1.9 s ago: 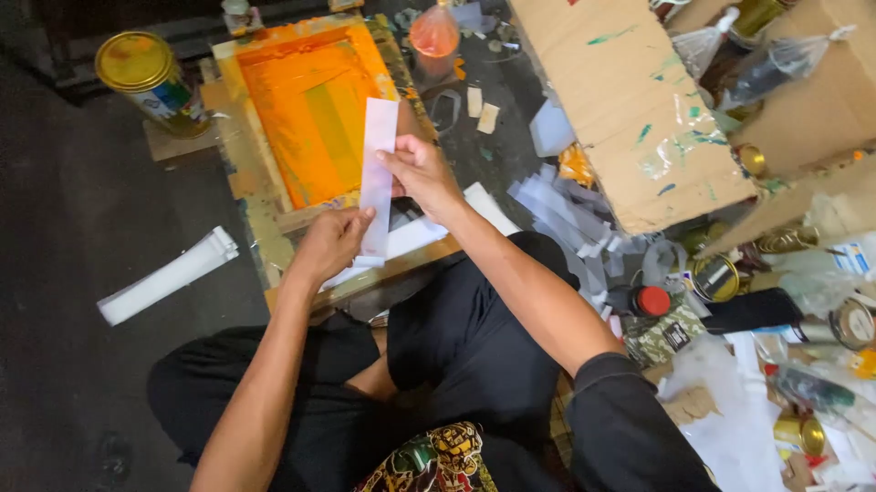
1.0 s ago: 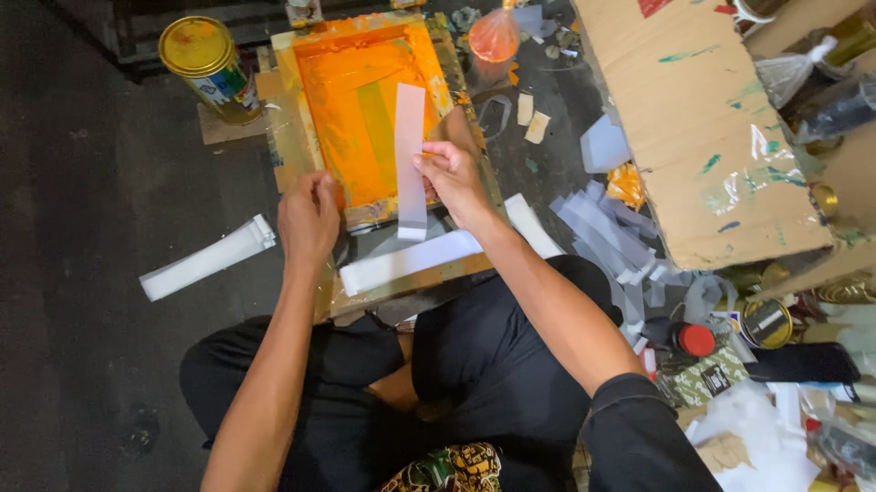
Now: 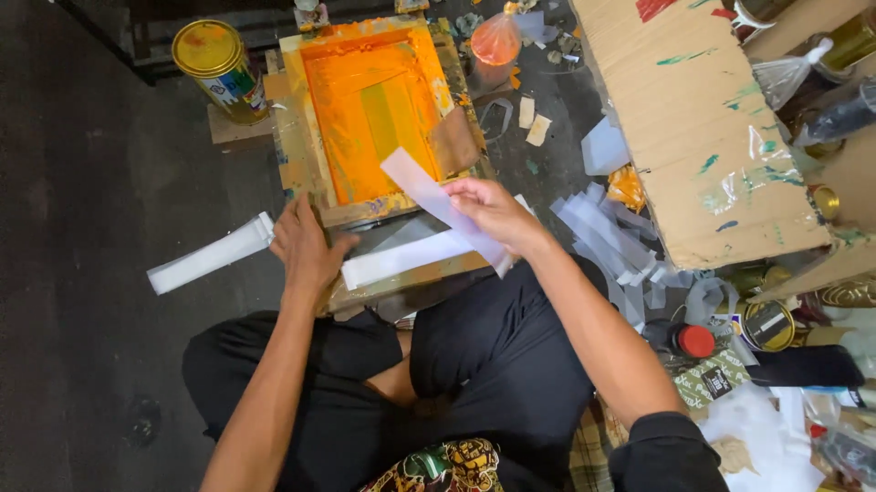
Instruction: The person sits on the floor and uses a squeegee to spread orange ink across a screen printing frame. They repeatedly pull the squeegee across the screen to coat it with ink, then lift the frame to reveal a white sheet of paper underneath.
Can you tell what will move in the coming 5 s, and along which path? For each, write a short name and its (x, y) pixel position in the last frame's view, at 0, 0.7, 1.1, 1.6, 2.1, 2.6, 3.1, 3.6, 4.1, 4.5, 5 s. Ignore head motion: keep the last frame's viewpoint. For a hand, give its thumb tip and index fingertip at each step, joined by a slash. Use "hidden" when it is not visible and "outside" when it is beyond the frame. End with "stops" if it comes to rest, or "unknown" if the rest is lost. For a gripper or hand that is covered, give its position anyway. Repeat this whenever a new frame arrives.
translucent white strip: (443, 208) (383, 176) (376, 162) (382, 149) (381, 145) (378, 143) (377, 141) (372, 137) (386, 185) (386, 185) hidden
wooden screen printing frame with orange ink: (379, 119) (373, 66) (367, 52) (365, 43) (363, 42) (363, 43) (364, 44) (364, 44) (374, 80) (376, 114) (378, 119)
left hand: (354, 239)/(305, 192) (293, 131)/(235, 98) (286, 111)/(226, 76) (282, 101)/(220, 66) (281, 98)/(218, 63) (282, 101)/(218, 65) (283, 100)/(218, 63) (282, 101)/(220, 66) (313, 169)/(257, 127) (339, 223)/(295, 186) (342, 230)/(307, 199)
right hand: (453, 200)/(441, 190) (421, 203)/(418, 191) (393, 226)/(386, 222) (402, 217)/(395, 209) (404, 214)/(395, 206) (403, 213)/(394, 208) (403, 213)/(394, 207) (401, 212)/(393, 207) (407, 228)/(398, 226) stops

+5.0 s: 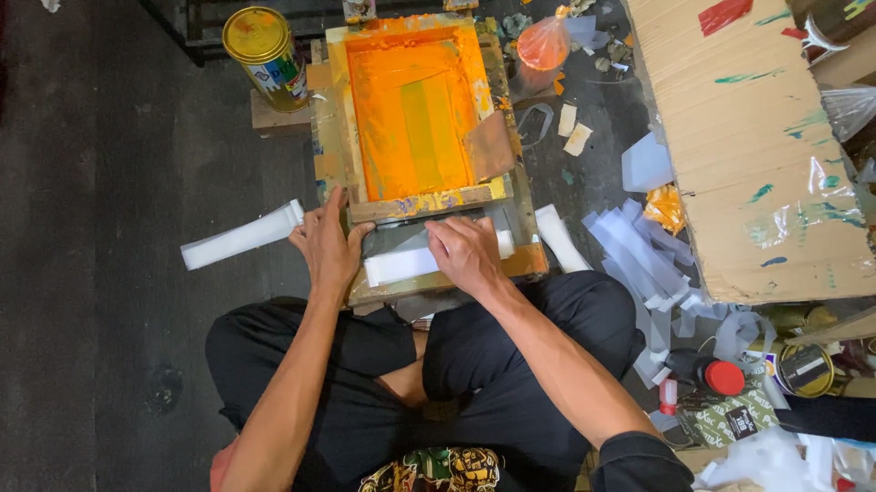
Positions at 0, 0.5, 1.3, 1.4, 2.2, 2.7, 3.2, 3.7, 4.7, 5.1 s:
brown wooden squeegee: (489, 145) (489, 145) (489, 145) (489, 145) (489, 145) (469, 109) (403, 93) (427, 177) (421, 148) (429, 174)
left hand: (369, 225)/(337, 191) (372, 216)/(338, 192) (339, 175)/(350, 188) (338, 175)/(349, 192) (354, 163)/(345, 148) (354, 136)/(340, 131) (351, 132)/(337, 125) (350, 139)/(340, 130) stops
right hand: (434, 234)/(423, 230) (435, 231)/(427, 229) (449, 210)/(455, 216) (446, 208)/(453, 213) (473, 191)/(474, 198) (476, 126)/(485, 117) (422, 112)/(410, 97) (438, 192)/(428, 181) (438, 168)/(429, 149) (446, 193)/(439, 177)

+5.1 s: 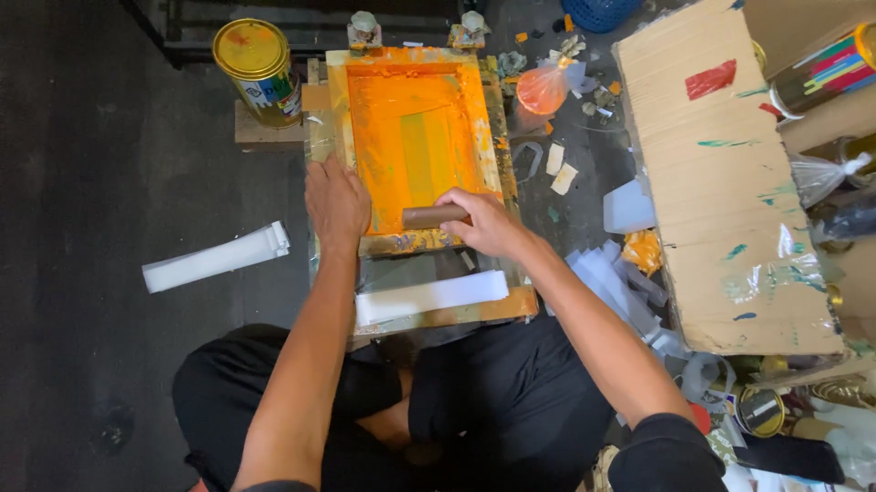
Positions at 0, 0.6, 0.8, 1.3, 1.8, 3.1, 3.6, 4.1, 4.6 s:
brown wooden squeegee: (435, 217) (417, 111) (422, 141) (436, 218) (417, 129) (421, 209) (425, 210) (415, 129) (433, 208)
left hand: (344, 167)/(335, 156) (344, 163)/(334, 152) (345, 166)/(335, 154) (357, 177)/(350, 155) (385, 142)/(383, 136) (396, 222)/(386, 222) (402, 224)/(394, 224) (382, 133)/(387, 129) (404, 218)/(402, 211)
right hand: (443, 230)/(438, 214) (421, 127)/(417, 106) (431, 157)/(424, 137) (443, 233)/(443, 208) (428, 143)/(432, 123) (438, 221)/(450, 212) (441, 221)/(451, 212) (429, 140)/(432, 125) (452, 218)/(455, 200)

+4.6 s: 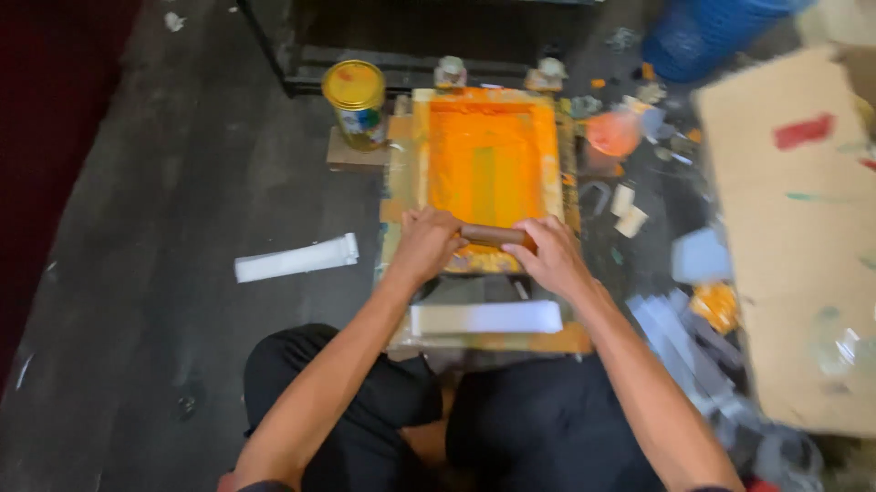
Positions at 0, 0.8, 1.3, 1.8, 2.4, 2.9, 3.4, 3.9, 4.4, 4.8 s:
brown wooden squeegee: (491, 236) (495, 221) (584, 216) (600, 269) (468, 216) (472, 159) (480, 235) (476, 153) (479, 223) (479, 228)
left hand: (462, 243)/(461, 237) (469, 234)/(471, 216) (502, 218)/(468, 247) (552, 259)/(524, 272) (444, 237)/(431, 225) (445, 167)/(445, 160) (449, 246)/(453, 231) (450, 173)/(450, 144) (449, 226)/(451, 212) (447, 246)/(447, 227)
right hand: (508, 248)/(513, 231) (513, 236)/(522, 221) (592, 233)/(601, 222) (611, 287)/(615, 268) (481, 232)/(495, 219) (487, 171)/(494, 156) (503, 249)/(503, 225) (494, 175)/(500, 139) (507, 230)/(499, 213) (496, 249)/(512, 237)

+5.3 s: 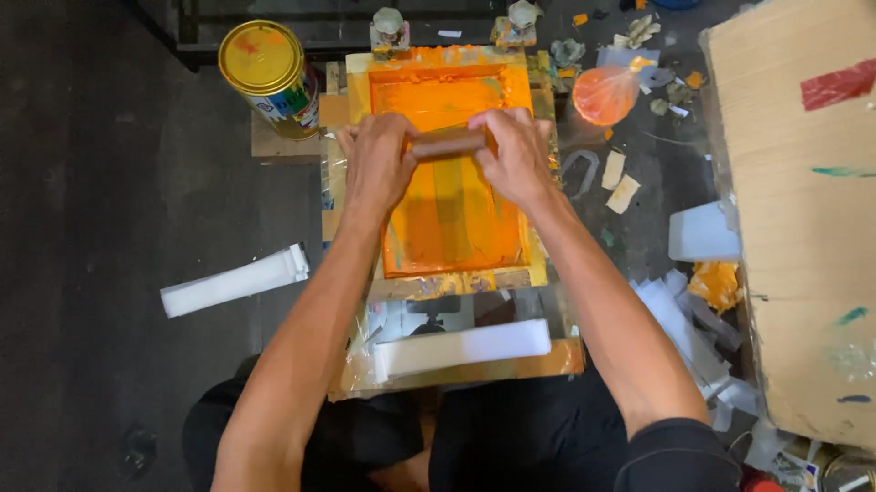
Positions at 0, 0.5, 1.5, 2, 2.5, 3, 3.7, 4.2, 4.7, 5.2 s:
brown wooden squeegee: (449, 144) (457, 245) (457, 241) (457, 237) (448, 138) (453, 242) (445, 159) (453, 206) (454, 252) (457, 257)
left hand: (415, 154)/(414, 140) (421, 248)/(424, 242) (426, 260)/(422, 248) (426, 262)/(422, 249) (407, 143)/(414, 141) (413, 247)/(417, 241) (410, 182)/(408, 161) (413, 214)/(417, 203) (422, 267)/(421, 254) (426, 266)/(422, 258)
right hand: (479, 150)/(472, 128) (491, 245)/(483, 233) (480, 257)/(498, 245) (477, 255)/(493, 239) (473, 145)/(474, 124) (481, 242)/(484, 232) (477, 179)/(480, 152) (486, 212)/(478, 196) (478, 266)/(479, 241) (476, 268)/(484, 248)

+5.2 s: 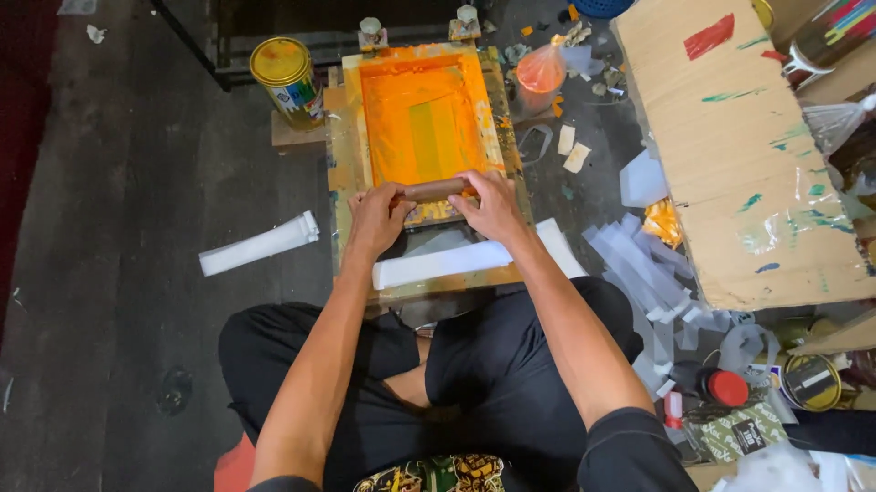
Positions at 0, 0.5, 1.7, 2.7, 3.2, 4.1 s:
brown wooden squeegee: (434, 193) (434, 193) (431, 170) (432, 189) (426, 163) (431, 183)
left hand: (410, 203)/(406, 197) (409, 205)/(408, 193) (403, 184)/(406, 170) (402, 199)/(406, 188) (400, 187)/(396, 174) (401, 196)/(403, 180)
right hand: (449, 199)/(454, 183) (450, 200)/(452, 186) (454, 177)/(451, 161) (457, 193)/(451, 179) (444, 170)/(447, 148) (458, 188)/(449, 170)

